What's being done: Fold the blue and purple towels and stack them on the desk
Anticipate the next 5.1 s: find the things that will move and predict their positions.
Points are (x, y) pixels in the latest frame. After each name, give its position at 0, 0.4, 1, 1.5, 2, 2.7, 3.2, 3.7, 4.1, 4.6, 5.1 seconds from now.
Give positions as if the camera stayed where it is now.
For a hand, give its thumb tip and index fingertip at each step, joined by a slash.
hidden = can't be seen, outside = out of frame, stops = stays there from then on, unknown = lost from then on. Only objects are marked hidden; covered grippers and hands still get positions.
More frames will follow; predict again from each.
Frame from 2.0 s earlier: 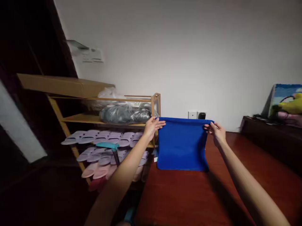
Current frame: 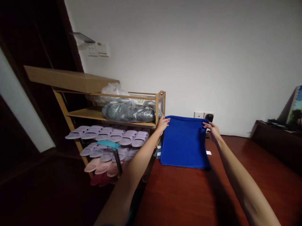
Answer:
blue towel: (184, 142) (184, 144) (183, 146) (183, 149) (182, 149) (181, 150) (183, 154) (186, 170) (185, 170) (187, 169) (191, 173)
stack of folded gray-blue towels: (159, 152) (159, 152) (159, 152) hidden hidden hidden hidden (158, 158) stops
left hand: (169, 121)/(167, 117) (172, 127)/(170, 119) (172, 131)/(170, 122) (176, 135)/(173, 129) (179, 141)/(176, 136) (182, 146)/(180, 139) unknown
right hand: (205, 125)/(206, 122) (199, 130)/(201, 124) (195, 134)/(197, 126) (191, 139)/(194, 132) (187, 141)/(190, 137) (184, 146)/(185, 140) (185, 150)/(187, 145) (185, 148)/(187, 143) (183, 146)/(185, 141) (193, 146)/(197, 142) unknown

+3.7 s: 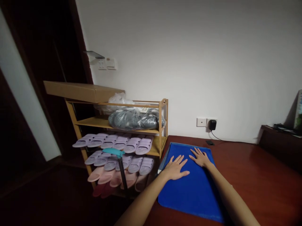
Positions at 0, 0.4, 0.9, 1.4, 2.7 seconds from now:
blue towel: (191, 178) (190, 178) (192, 177) (196, 181) (207, 220)
stack of folded gray-blue towels: (162, 165) (161, 165) (162, 165) (163, 167) (162, 201)
right hand: (189, 155)/(191, 149) (187, 153)/(189, 148) (197, 153)/(201, 149) unknown

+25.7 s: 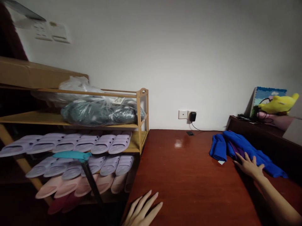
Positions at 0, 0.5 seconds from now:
right hand: (236, 160)/(237, 154) (224, 157)/(224, 156)

